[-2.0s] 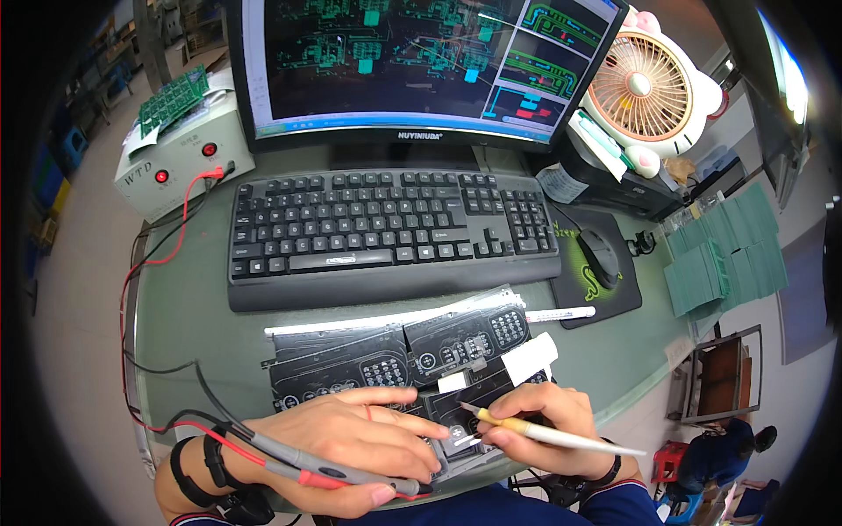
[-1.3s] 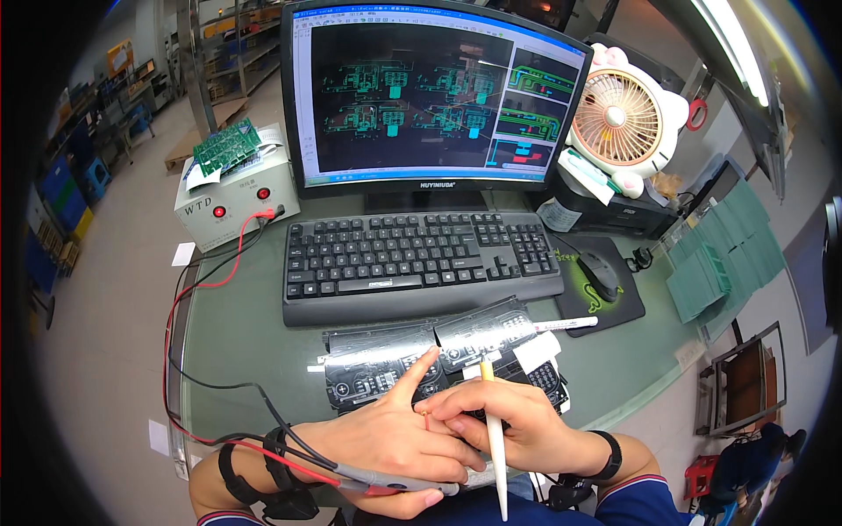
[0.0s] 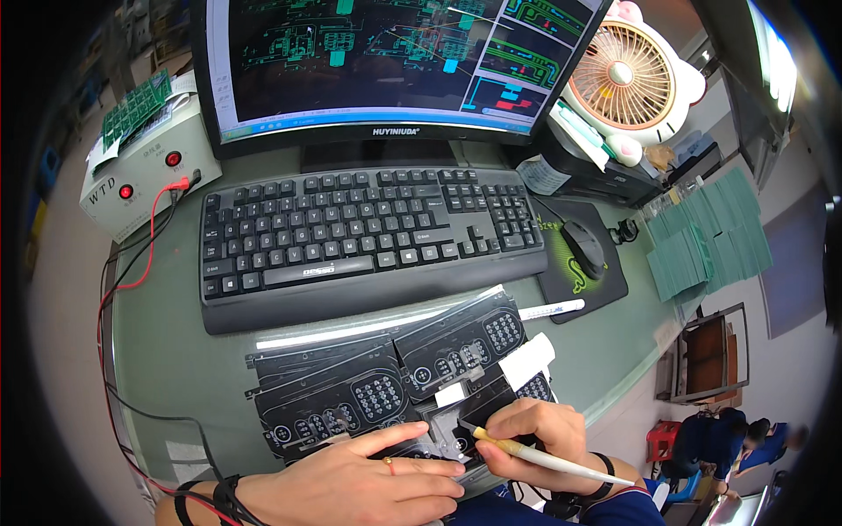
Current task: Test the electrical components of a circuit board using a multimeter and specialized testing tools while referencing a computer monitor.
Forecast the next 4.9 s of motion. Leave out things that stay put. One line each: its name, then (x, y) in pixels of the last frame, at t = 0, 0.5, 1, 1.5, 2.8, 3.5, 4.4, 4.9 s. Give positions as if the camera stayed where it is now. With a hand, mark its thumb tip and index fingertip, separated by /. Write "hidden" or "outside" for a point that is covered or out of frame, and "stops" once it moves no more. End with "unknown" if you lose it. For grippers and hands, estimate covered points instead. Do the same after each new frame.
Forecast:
white craft knife with yellow grip: (545, 459) (553, 451) (603, 414) (598, 420) (615, 291) (592, 301) (485, 297) (483, 309)
worn knife blade: (466, 425) (483, 413) (561, 388) (557, 381) (639, 210) (639, 205) hidden hidden
left hand: (428, 525)/(460, 502) outside/(458, 504) outside/(446, 513) outside/(445, 511) (617, 301)/(604, 317) (599, 282)/(600, 286) (486, 281)/(492, 293) (484, 282)/(493, 293)
right hand: (477, 446)/(497, 430) (496, 440)/(518, 422) (578, 413)/(595, 394) (563, 408)/(583, 405) (659, 235)/(624, 198) (656, 193)/(643, 192) (671, 159)/(668, 160) (633, 163)/(634, 160)

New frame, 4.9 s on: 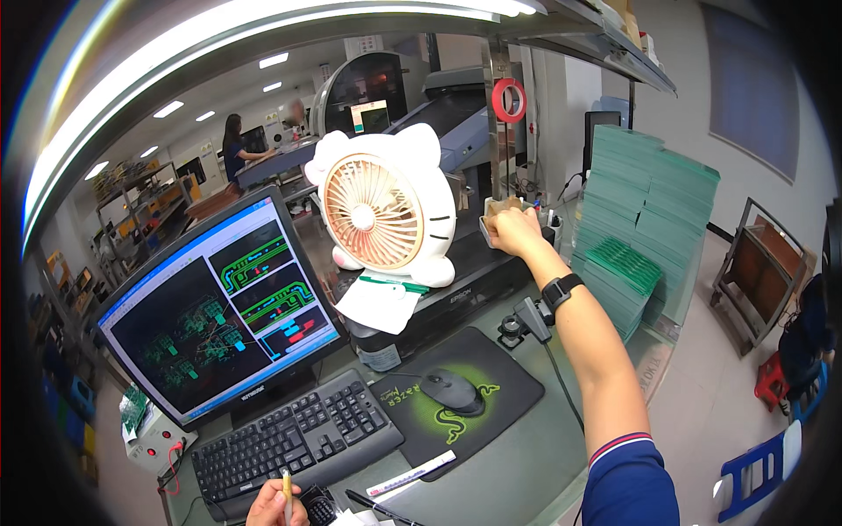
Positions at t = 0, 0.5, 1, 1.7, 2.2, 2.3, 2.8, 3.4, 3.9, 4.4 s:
white craft knife with yellow grip: (288, 502) (287, 504) (288, 505) (288, 512) outside outside outside outside outside outside
new knife blade: hidden hidden hidden (458, 258) (240, 521) (240, 523) outside outside outside outside
left hand: (284, 488)/(297, 492) (284, 490)/(296, 493) (283, 491)/(297, 492) (280, 491)/(304, 495) outside outside outside outside outside outside
right hand: (495, 241)/(495, 237) (481, 223)/(482, 220) (481, 228)/(481, 223) (469, 258)/(466, 262) (243, 509)/(243, 507) (241, 508)/(240, 510) (250, 517)/(249, 518) (249, 522)/(250, 519) (253, 525)/(255, 520) (244, 524)/(245, 519)

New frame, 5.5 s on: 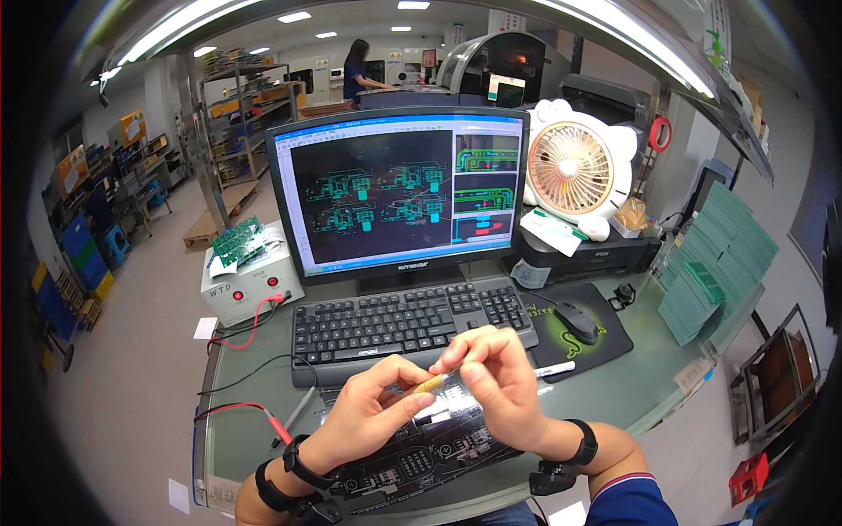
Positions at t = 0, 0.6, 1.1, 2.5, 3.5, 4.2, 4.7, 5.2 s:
white craft knife with yellow grip: (418, 391) (434, 372) hidden (433, 398) (535, 407) (503, 455) (499, 461) (498, 465)
new knife blade: (453, 372) (477, 337) (472, 332) hidden hidden (457, 436) stops
left hand: (429, 401)/(431, 383) (418, 385)/(429, 390) unknown
right hand: (465, 370)/(464, 362) (454, 365)/(450, 350) (479, 332)/(473, 321) (463, 358)/(447, 356) (496, 414)/(480, 398) (473, 461)/(463, 439) (460, 458)/(467, 441) (458, 454)/(467, 441)

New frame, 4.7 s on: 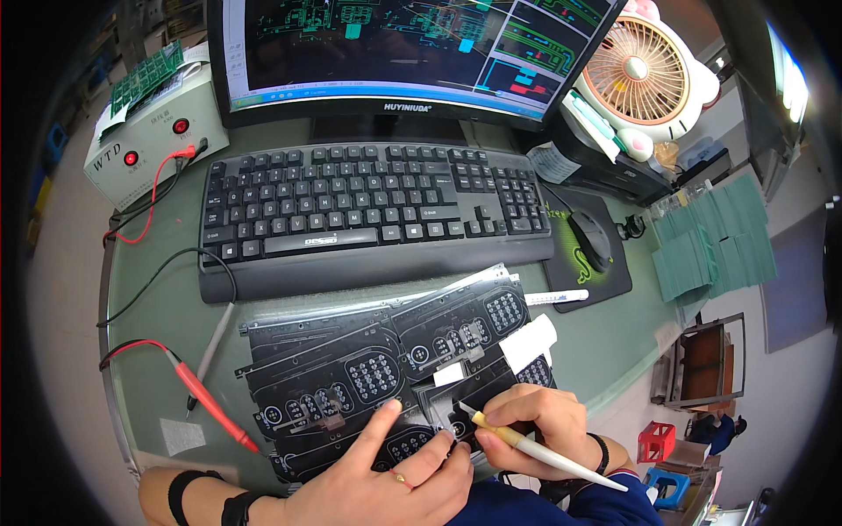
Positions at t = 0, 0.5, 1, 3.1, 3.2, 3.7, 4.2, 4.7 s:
white craft knife with yellow grip: (541, 452) (536, 456) (538, 455) (541, 455) (540, 457) (528, 464) (520, 470) (529, 464)

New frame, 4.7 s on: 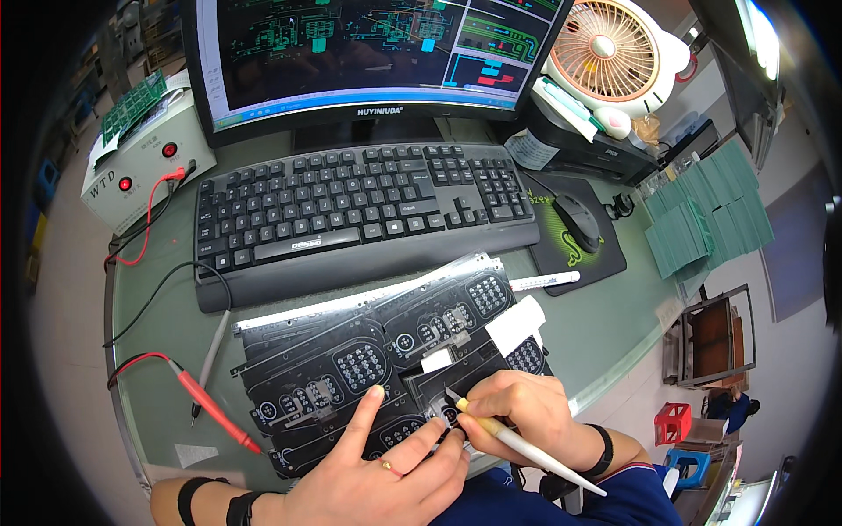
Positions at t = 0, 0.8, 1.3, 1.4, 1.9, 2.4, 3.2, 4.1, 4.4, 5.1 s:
white craft knife with yellow grip: (526, 448) (512, 457) (520, 455) (520, 454) (511, 458) (512, 455) (514, 439) (518, 439) (544, 370) (615, 324)
new knife blade: (453, 394) (450, 396) (452, 396) (452, 396) (450, 394) (438, 403) (448, 394) (452, 396) hidden hidden
left hand: (437, 494)/(455, 462) (440, 486)/(443, 462) (436, 490)/(452, 462) (438, 486)/(448, 461) (439, 485)/(442, 464) (434, 493)/(456, 461) (431, 498)/(454, 465) (433, 496)/(455, 464) (418, 495)/(452, 462) (380, 462)/(395, 440)
right hand: (462, 418)/(481, 410) (461, 428)/(471, 413) (458, 420)/(477, 408) (459, 420)/(479, 410) (457, 425)/(475, 412) (469, 436)/(467, 416) (490, 424)/(473, 404) (490, 427)/(472, 409) (514, 363)/(492, 331) (595, 334)/(589, 306)

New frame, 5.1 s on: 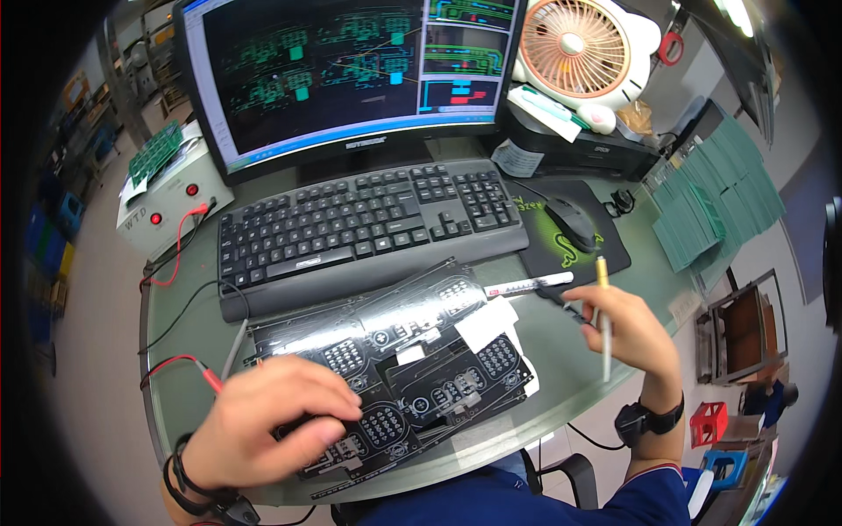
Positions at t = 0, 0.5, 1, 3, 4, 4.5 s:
white craft knife with yellow grip: (605, 320) (521, 359) (535, 362) (514, 369) (506, 371) (537, 349)
black marker pen: (563, 304) (487, 353) (522, 344) (517, 363) (480, 354) (499, 323)
black marker cap: hidden (397, 406) (356, 407) hidden (371, 412) (404, 369)
left hand: (344, 431)/(357, 413) (406, 435)/(382, 422) (347, 415)/(360, 432) unknown
right hand: (585, 332)/(575, 303) (463, 377)/(470, 349) (485, 359)/(497, 348) (457, 381)/(478, 362) (439, 376)/(444, 359) (474, 332)/(474, 329)

